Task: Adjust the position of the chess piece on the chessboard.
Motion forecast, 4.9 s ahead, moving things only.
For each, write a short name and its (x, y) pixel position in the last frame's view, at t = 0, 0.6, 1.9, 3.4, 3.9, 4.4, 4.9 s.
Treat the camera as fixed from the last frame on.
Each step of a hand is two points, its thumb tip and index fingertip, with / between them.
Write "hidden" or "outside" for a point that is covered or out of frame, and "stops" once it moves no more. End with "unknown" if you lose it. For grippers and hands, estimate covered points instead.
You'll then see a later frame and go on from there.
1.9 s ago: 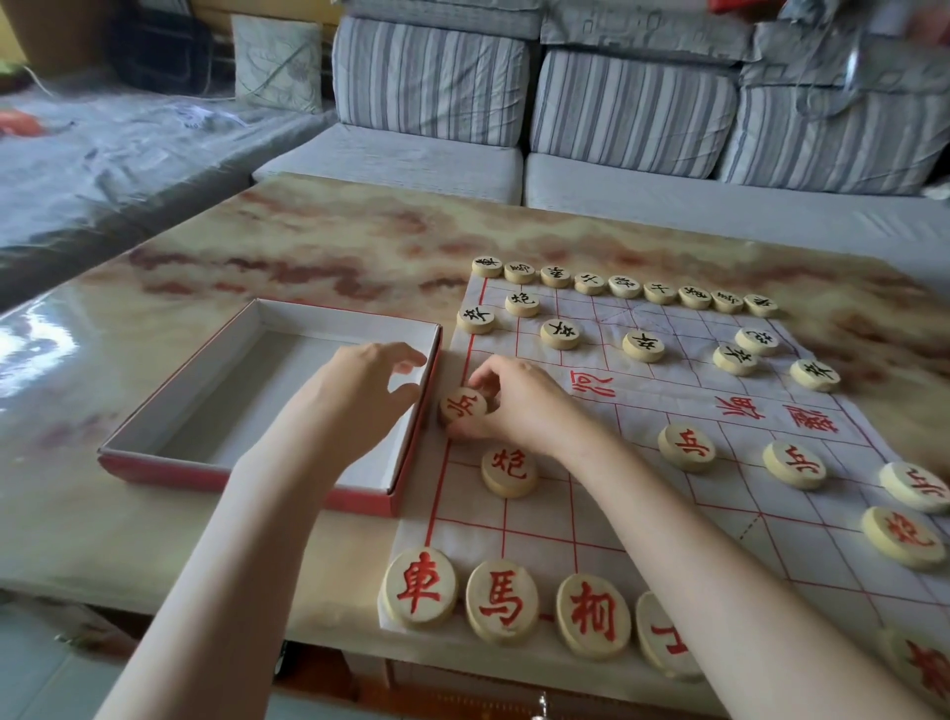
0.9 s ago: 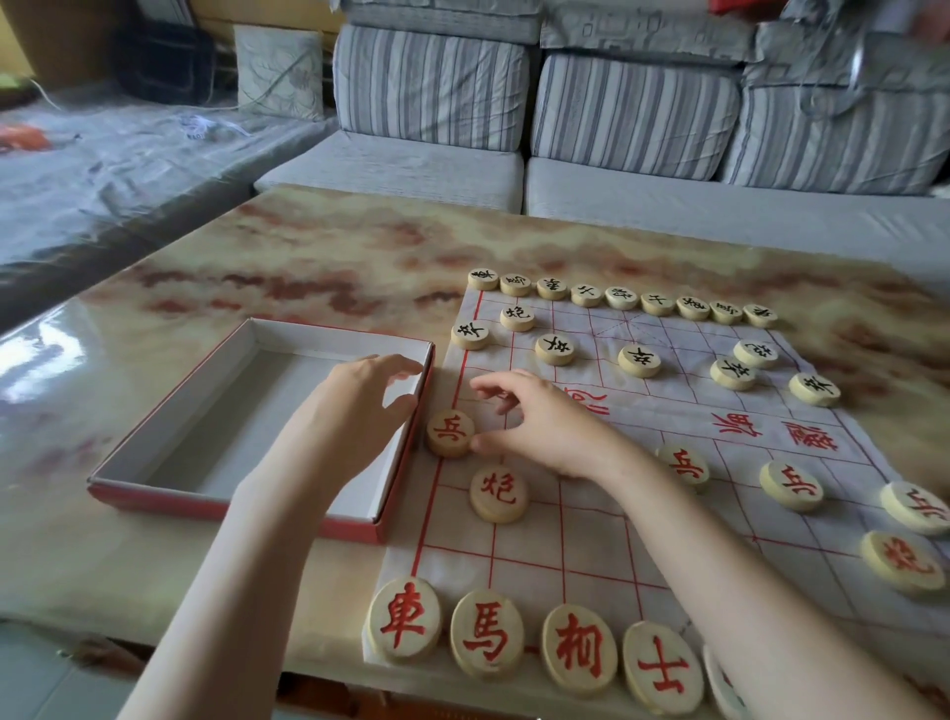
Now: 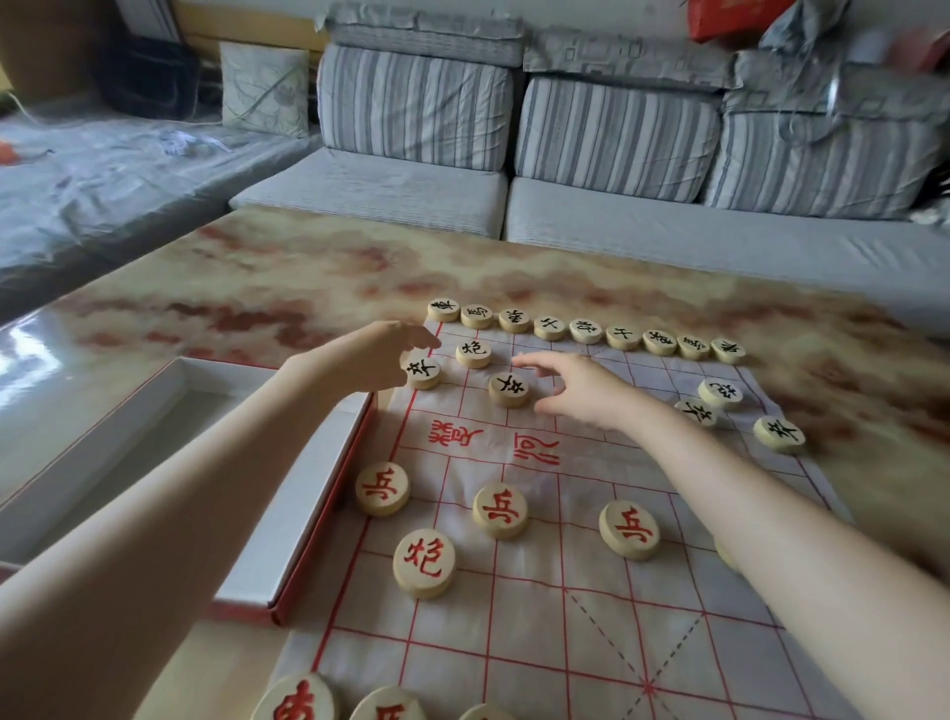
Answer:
left hand: (415, 371)/(437, 341) (435, 385)/(435, 359) (499, 368)/(495, 335) (614, 418)/(603, 379) (696, 396)/(691, 365) (741, 401)/(718, 366) (740, 409)/(716, 371)
right hand: (536, 404)/(511, 355) (495, 400)/(502, 370) (679, 399)/(658, 363) (668, 423)/(687, 397) (779, 434)/(809, 418) (769, 444)/(772, 418) (766, 447)/(778, 413)

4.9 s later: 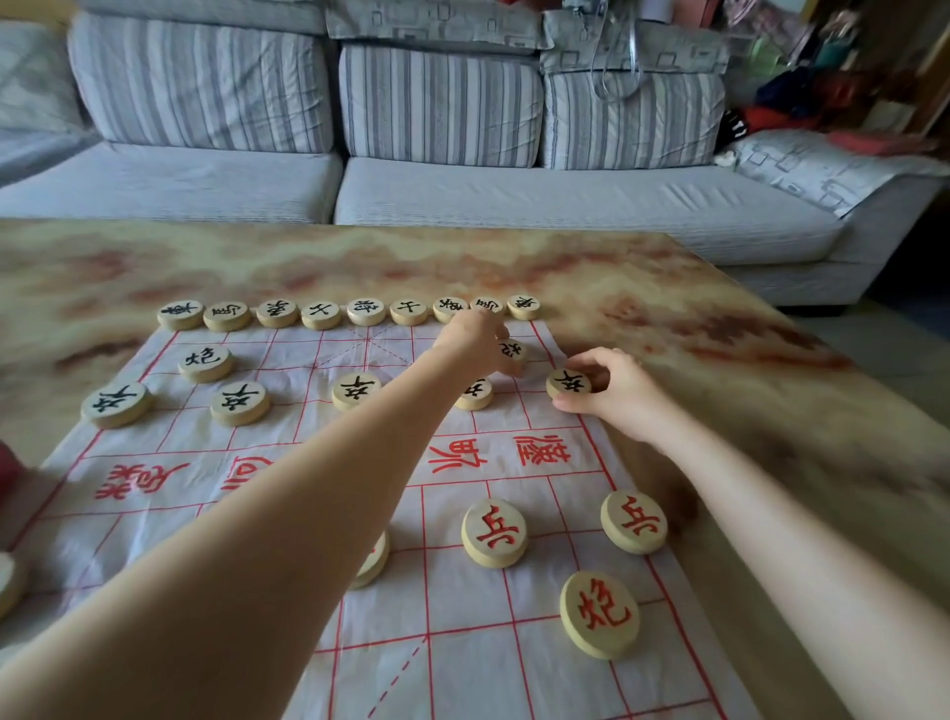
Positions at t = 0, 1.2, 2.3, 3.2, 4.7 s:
left hand: (523, 366)/(503, 329) (202, 345)/(221, 325) (156, 313)/(200, 283) (186, 321)/(167, 296) (211, 321)/(243, 278)
right hand: (550, 402)/(563, 362) (337, 357)/(338, 337) (183, 372)/(193, 347) (174, 386)/(208, 336) (272, 325)/(280, 279)

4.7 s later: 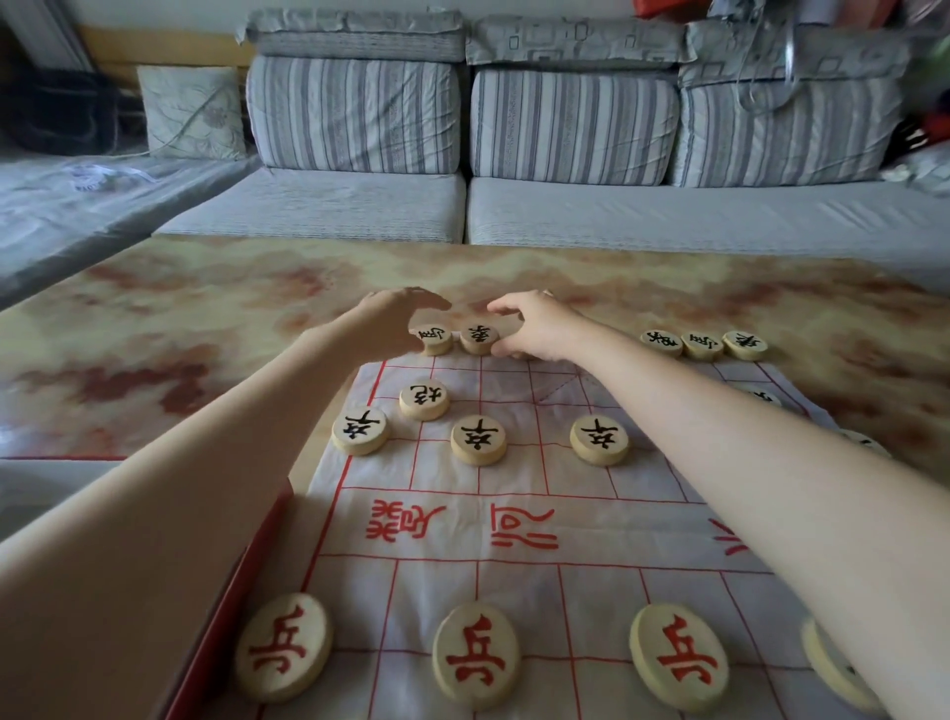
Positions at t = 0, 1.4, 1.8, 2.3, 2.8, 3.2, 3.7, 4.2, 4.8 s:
left hand: (419, 344)/(449, 301) (497, 332)/(486, 299) (541, 338)/(514, 318) (549, 340)/(535, 309) (552, 341)/(528, 317) (550, 346)/(526, 317) (619, 343)/(605, 308) (640, 346)/(611, 315) (638, 344)/(616, 318)
right hand: (483, 353)/(484, 304) (565, 333)/(560, 304) (556, 348)/(560, 319) (551, 348)/(557, 301) (551, 350)/(563, 321) (551, 349)/(565, 318) (665, 359)/(649, 321) (636, 357)/(650, 328) (646, 355)/(647, 323)

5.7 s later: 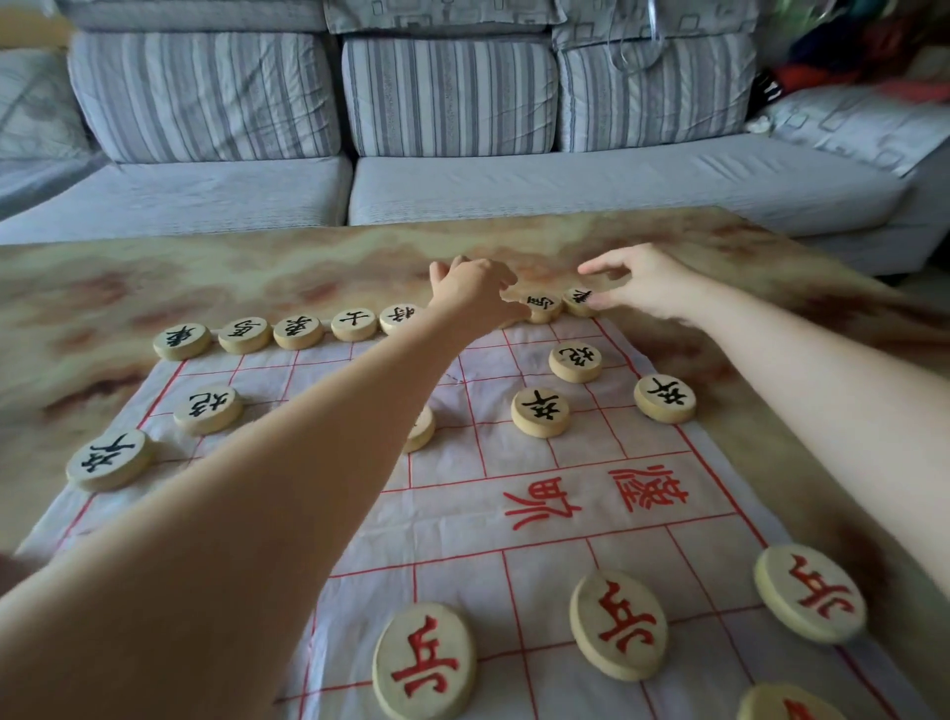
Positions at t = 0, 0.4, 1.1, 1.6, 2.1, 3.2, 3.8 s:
left hand: (536, 301)/(516, 274) (566, 304)/(545, 276) (570, 306)/(545, 286) (564, 305)/(549, 280) (565, 299)/(539, 276) (541, 280)/(522, 268) (434, 304)/(434, 286)
right hand: (579, 307)/(573, 270) (562, 319)/(575, 280) (569, 312)/(574, 286) (574, 313)/(574, 283) (566, 309)/(581, 278) (571, 310)/(588, 265) (501, 307)/(499, 279)

